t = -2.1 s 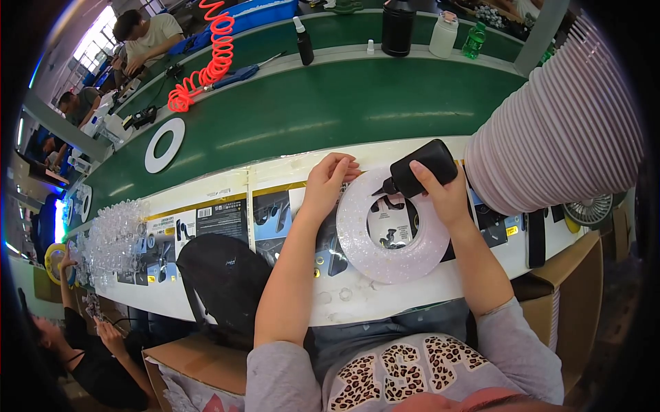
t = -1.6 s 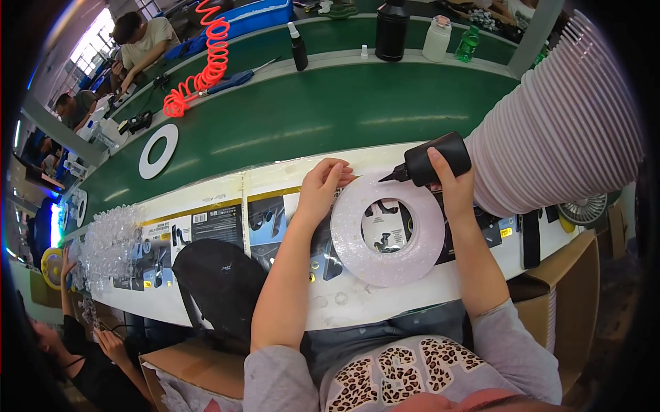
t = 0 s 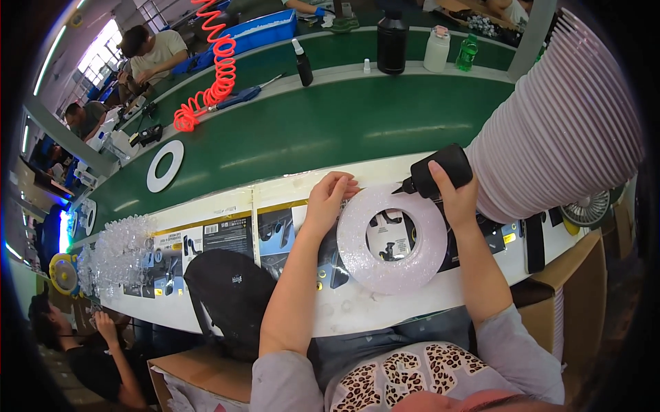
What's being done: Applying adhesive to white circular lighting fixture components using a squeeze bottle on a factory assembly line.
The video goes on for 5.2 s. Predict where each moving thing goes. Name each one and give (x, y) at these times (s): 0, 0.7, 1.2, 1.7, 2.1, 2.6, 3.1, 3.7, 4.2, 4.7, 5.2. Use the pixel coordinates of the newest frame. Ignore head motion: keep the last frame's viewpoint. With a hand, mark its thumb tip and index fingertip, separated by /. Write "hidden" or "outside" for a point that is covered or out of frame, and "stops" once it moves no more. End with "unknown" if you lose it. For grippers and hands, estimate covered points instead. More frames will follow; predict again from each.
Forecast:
black squeeze bottle with nozzle: (440, 171) (435, 177) (439, 167) (436, 157) (437, 155) (445, 155) (427, 162) (415, 163) (431, 171) (400, 211) (396, 216)
white glittery ring plate: (392, 238) (392, 238) (392, 238) (389, 233) (380, 224) (306, 133) (278, 128) stops
right hand: (432, 167)/(434, 169) (427, 171)/(429, 180) (435, 155)/(435, 159) (449, 142)/(441, 155) (450, 138)/(440, 153) (457, 138)/(445, 150) (440, 148)/(438, 153) (424, 148)/(415, 159) (434, 157)/(420, 159) (387, 215)/(384, 205) (381, 222)/(379, 211)

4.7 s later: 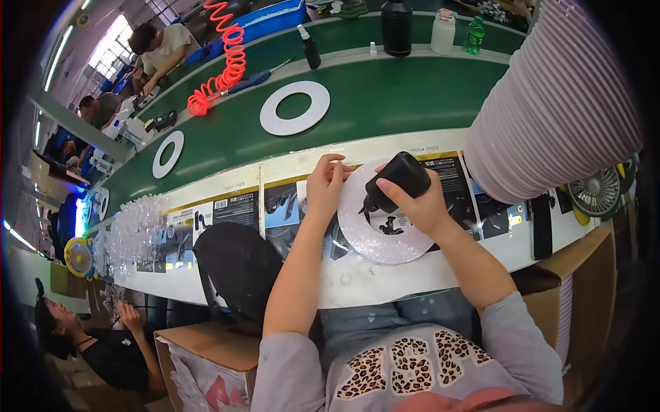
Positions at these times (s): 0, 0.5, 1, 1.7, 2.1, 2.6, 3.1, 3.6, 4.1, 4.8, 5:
black squeeze bottle with nozzle: (398, 182) (393, 187) (394, 186) (403, 172) (412, 159) (408, 161) (419, 157) (416, 159) stops
right hand: (384, 185)/(382, 176) (377, 192)/(377, 182) (378, 192)/(379, 183) (392, 169)/(388, 166) (408, 151)/(409, 146) (410, 146)/(408, 153) (421, 143)/(415, 141) (417, 146)/(412, 143) (416, 145)/(410, 144) (418, 143)/(410, 154) (417, 144)/(410, 154)

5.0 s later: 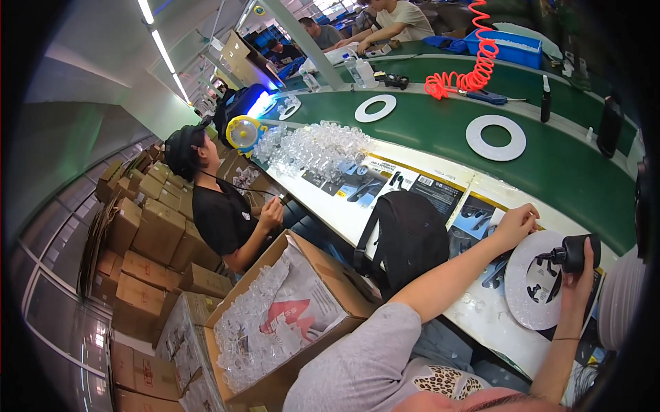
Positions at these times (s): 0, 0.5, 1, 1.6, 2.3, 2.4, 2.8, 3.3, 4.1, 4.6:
black squeeze bottle with nozzle: (579, 253) (578, 254) (577, 253) (568, 257) (548, 270) (548, 271) (547, 270) (546, 270) (547, 282) (545, 282)
right hand: (588, 242)/(578, 246) (588, 241)/(579, 245) (585, 241)/(576, 244) (571, 249)/(569, 251) (536, 269)/(541, 268) (536, 269)/(541, 268) unknown

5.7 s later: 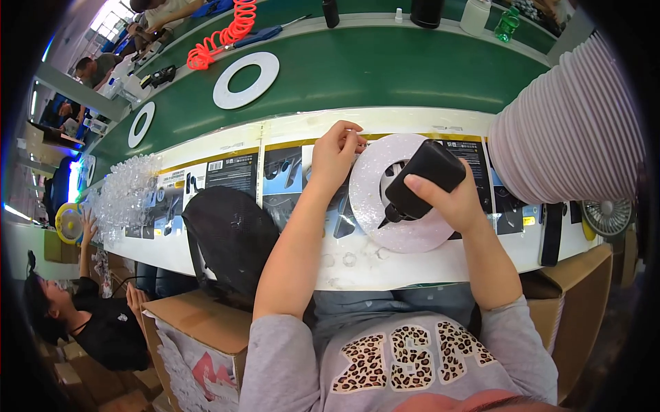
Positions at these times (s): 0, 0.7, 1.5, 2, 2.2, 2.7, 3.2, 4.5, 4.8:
black squeeze bottle with nozzle: (424, 180) (424, 177) (426, 172) (442, 170) (438, 171) (436, 173) (440, 170) (487, 226) (487, 228)
right hand: (408, 186)/(411, 178) (409, 182)/(411, 176) (411, 174)/(414, 169) (428, 168)/(430, 160) (424, 173)/(426, 158) (422, 177)/(424, 162) (426, 172)/(427, 158) (484, 224)/(485, 215) (487, 227)/(488, 213)

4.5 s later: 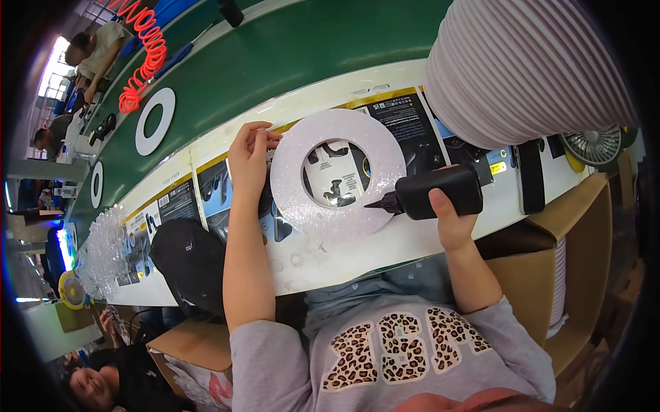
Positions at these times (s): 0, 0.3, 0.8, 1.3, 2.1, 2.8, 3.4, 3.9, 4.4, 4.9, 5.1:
black squeeze bottle with nozzle: (435, 193) (438, 194) (433, 196) (436, 188) (442, 173) (447, 157) (444, 164) (440, 205) (447, 224) (447, 233) (442, 233)
left hand: (263, 129)/(271, 126) (264, 129)/(273, 126) (261, 132)/(269, 129) (263, 130)/(271, 127) (273, 127)/(278, 124) (284, 119)/(287, 118) (280, 125)/(283, 122) (265, 127)/(270, 123) (268, 127)/(274, 123) stops
right hand: (430, 191)/(431, 180) (436, 194)/(437, 176) (425, 201)/(425, 182) (429, 188)/(432, 171) (447, 165)/(437, 148) (471, 142)/(460, 131) (462, 150)/(449, 138) (447, 196)/(441, 173) (452, 226)/(442, 195) (446, 245)/(446, 212) (438, 254)/(437, 217)

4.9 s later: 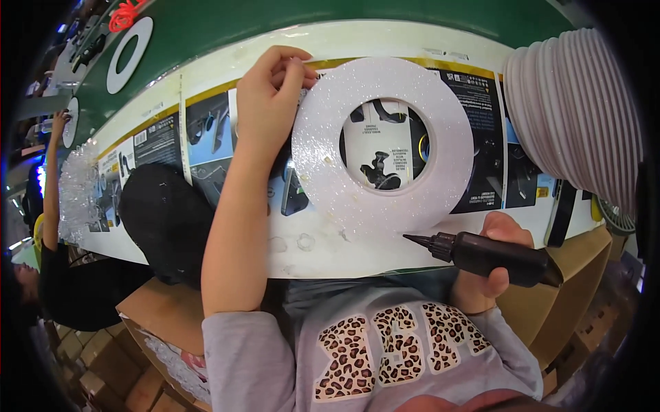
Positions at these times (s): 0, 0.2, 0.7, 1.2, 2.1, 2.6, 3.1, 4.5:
black squeeze bottle with nozzle: (495, 257) (492, 257) (489, 258) (505, 252) (501, 266) (502, 262) (515, 267) (527, 175)
right hand: (494, 276)/(497, 230) (485, 283)/(487, 233) (483, 286)/(485, 233) (513, 266)/(507, 226) (501, 302)/(508, 252) (497, 299)/(505, 249) (522, 296)/(519, 248) (532, 166)/(524, 150)

